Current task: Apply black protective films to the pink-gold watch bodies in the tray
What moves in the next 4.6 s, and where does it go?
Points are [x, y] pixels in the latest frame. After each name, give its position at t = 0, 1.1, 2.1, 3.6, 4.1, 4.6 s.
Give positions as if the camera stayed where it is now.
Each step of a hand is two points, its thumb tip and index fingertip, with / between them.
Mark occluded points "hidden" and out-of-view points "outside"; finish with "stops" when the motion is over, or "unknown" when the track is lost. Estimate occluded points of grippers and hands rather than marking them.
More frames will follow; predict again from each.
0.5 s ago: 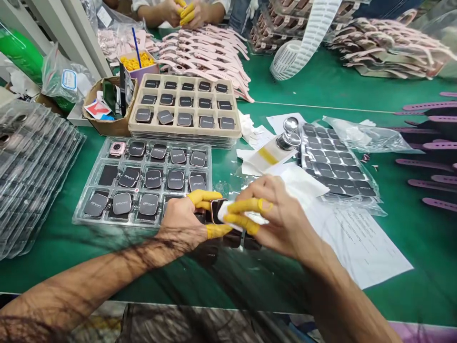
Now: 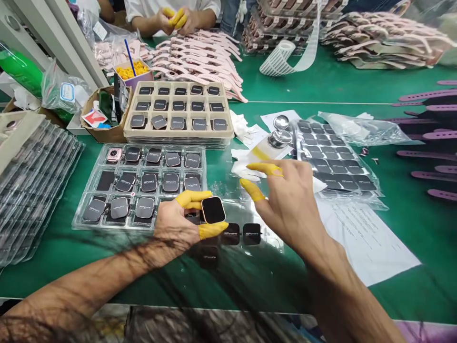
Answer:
pink-gold watch body: [213, 210] [225, 237] [216, 216] [104, 180] stops
pink-gold watch body: [114, 154] [114, 154] [114, 154] [114, 154] [148, 167] [218, 193]
black protective film: [251, 233] hidden [216, 215] [103, 180] stops
left hand: [224, 224]/[211, 199] [229, 252]/[226, 221] [223, 229]/[218, 202] [220, 240]/[225, 236] [226, 242]/[224, 233] [228, 232]/[214, 191]
right hand: [240, 186]/[239, 182] [240, 194]/[236, 196] [215, 215]/[223, 207] [105, 174]/[113, 174] unknown

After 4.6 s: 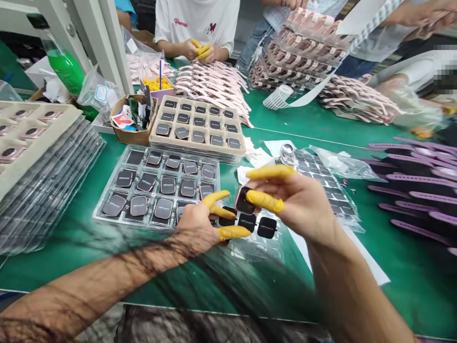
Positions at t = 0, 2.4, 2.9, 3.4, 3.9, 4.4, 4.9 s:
pink-gold watch body: [246, 200] hidden hidden hidden [228, 213] [225, 209] [225, 208]
white cleaning wipe: [244, 174] [214, 221] [215, 217] [223, 216] [258, 177] stops
clear backing sheet with black films: [251, 229] [251, 229] [251, 229] [251, 229] [251, 229] [246, 208] [255, 223]
black protective film: [267, 227] [267, 227] [267, 227] [267, 227] [267, 227] [262, 201] [317, 212]
left hand: [250, 236]/[234, 199] [239, 229]/[230, 206] [235, 224]/[225, 205] [240, 228]/[229, 206] [241, 228]/[230, 202] [240, 223]/[223, 197] [237, 222]/[227, 197]
right hand: [241, 196]/[239, 182] [231, 211]/[225, 217] [227, 211]/[230, 212] [234, 210]/[234, 208] [259, 192]/[256, 186] [262, 194]/[259, 192] [305, 201]/[299, 202]

